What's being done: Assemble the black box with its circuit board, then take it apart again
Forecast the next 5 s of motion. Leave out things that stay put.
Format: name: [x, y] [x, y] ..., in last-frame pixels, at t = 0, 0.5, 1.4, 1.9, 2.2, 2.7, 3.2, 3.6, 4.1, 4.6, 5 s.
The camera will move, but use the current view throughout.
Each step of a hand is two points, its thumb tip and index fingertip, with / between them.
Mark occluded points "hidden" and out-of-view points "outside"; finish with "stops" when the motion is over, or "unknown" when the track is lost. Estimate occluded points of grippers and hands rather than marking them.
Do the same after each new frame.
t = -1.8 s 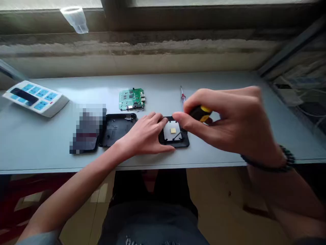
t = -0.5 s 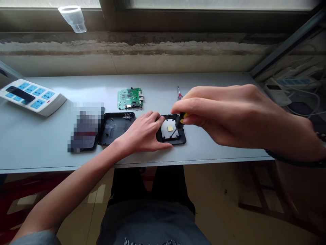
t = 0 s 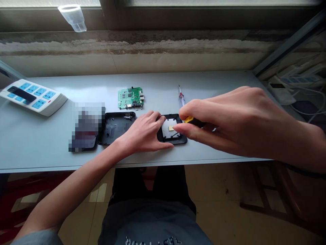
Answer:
black and yellow screwdriver: [187, 122] [186, 120] [188, 116] [188, 112] stops
right hand: [179, 129]/[194, 130] [184, 117]/[219, 115] [185, 122]/[194, 118] [175, 110]/[202, 111] [180, 114]/[196, 117] [187, 112]/[191, 112] [184, 114]/[180, 109] [178, 111]/[192, 118] [179, 109]/[198, 113] [176, 109]/[202, 115] [182, 113]/[185, 110]

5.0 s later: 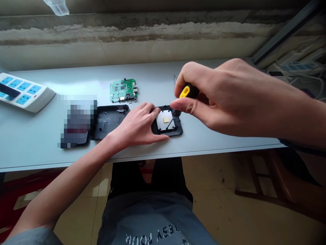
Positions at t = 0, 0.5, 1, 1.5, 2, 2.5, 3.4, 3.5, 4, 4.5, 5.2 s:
black and yellow screwdriver: [181, 101] [183, 103] [182, 104] [183, 105] [181, 107] [182, 102] [182, 101] [181, 104] [183, 105] [184, 105] [199, 91]
right hand: [174, 102]/[178, 100] [177, 102]/[189, 104] [181, 98]/[177, 105] [171, 117]/[186, 100] [196, 108]/[190, 107] [175, 110]/[208, 106] [177, 108]/[179, 97] [181, 109]/[172, 104] [182, 108]/[179, 110] [178, 107]/[179, 104] [184, 93]/[192, 89]

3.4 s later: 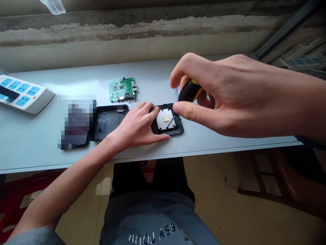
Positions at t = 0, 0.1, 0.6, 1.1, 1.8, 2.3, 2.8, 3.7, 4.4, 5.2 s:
black and yellow screwdriver: [182, 99] [181, 103] [182, 104] [184, 103] [200, 88] [216, 51] [195, 64] [194, 85] [188, 93] [189, 94]
left hand: [168, 136]/[158, 116] [168, 136]/[159, 116] [167, 136]/[160, 115] [168, 135]/[158, 116] [168, 136]/[157, 114] [167, 136]/[157, 114] [167, 136]/[157, 115] [168, 136]/[158, 115] [167, 136]/[159, 115] [163, 110]/[157, 100]
right hand: [177, 107]/[179, 96] [181, 108]/[171, 103] [182, 107]/[178, 109] [178, 105]/[178, 102] [184, 92]/[192, 86] [218, 28]/[231, 39] [199, 65]/[204, 66] [195, 92]/[200, 92] [188, 97]/[196, 96] [181, 93]/[193, 97]

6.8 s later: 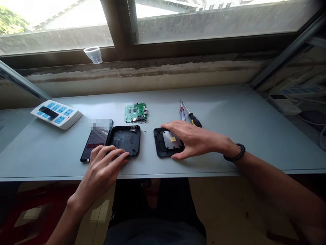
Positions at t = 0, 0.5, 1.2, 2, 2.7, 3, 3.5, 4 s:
black lid with metal plate: [170, 142] [169, 136] [163, 110] [163, 109] [155, 112] stops
black box shell: [124, 141] [125, 143] [130, 154] [143, 150] stops
left hand: [122, 159]/[129, 154] [116, 159]/[128, 158] [127, 175]/[139, 172] [141, 170]/[151, 169] [146, 167]/[149, 167] [146, 165]/[149, 165] [145, 167]/[148, 167] [147, 168]/[148, 166]
right hand: [173, 155]/[161, 130] [173, 149]/[161, 121] [166, 120]/[160, 101] [167, 120]/[159, 101] [158, 111]/[156, 100] [147, 110]/[148, 112] [146, 115]/[148, 117] [148, 113]/[148, 116]

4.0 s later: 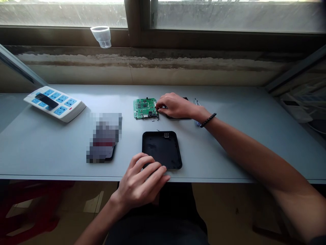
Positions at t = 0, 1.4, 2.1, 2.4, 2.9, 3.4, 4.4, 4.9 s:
green circuit board: [146, 108] [146, 107] [151, 112] [150, 122] [151, 133] [157, 139] [163, 144] [165, 146]
left hand: [164, 172]/[166, 171] [137, 123]/[139, 119] [135, 114]/[140, 108] [140, 134]/[143, 123] [141, 147]/[141, 135] [149, 154]/[147, 134] [151, 157]/[147, 133] [131, 157]/[138, 140]
right hand: [160, 109]/[159, 113] [163, 112]/[167, 114] [172, 119]/[172, 122] [174, 128]/[170, 131] [174, 140]/[172, 141] [179, 139]/[179, 141] [187, 146]/[199, 153] [190, 151]/[208, 153]

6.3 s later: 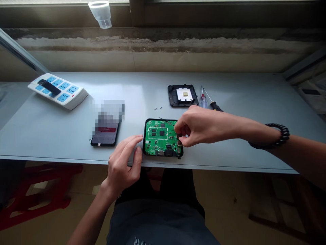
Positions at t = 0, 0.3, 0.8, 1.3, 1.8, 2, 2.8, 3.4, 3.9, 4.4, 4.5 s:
left hand: [139, 149]/[147, 139] [140, 150]/[148, 138] [139, 149]/[147, 140] [140, 150]/[146, 140] [141, 149]/[146, 140] [141, 149]/[146, 140] [140, 150]/[144, 140] [156, 157]/[149, 137] stops
right hand: [184, 139]/[196, 138] [184, 139]/[195, 138] [182, 140]/[193, 139] [181, 139]/[192, 139] [182, 138]/[193, 138] [181, 138]/[192, 139] [180, 139]/[191, 142] [180, 139]/[190, 141] stops

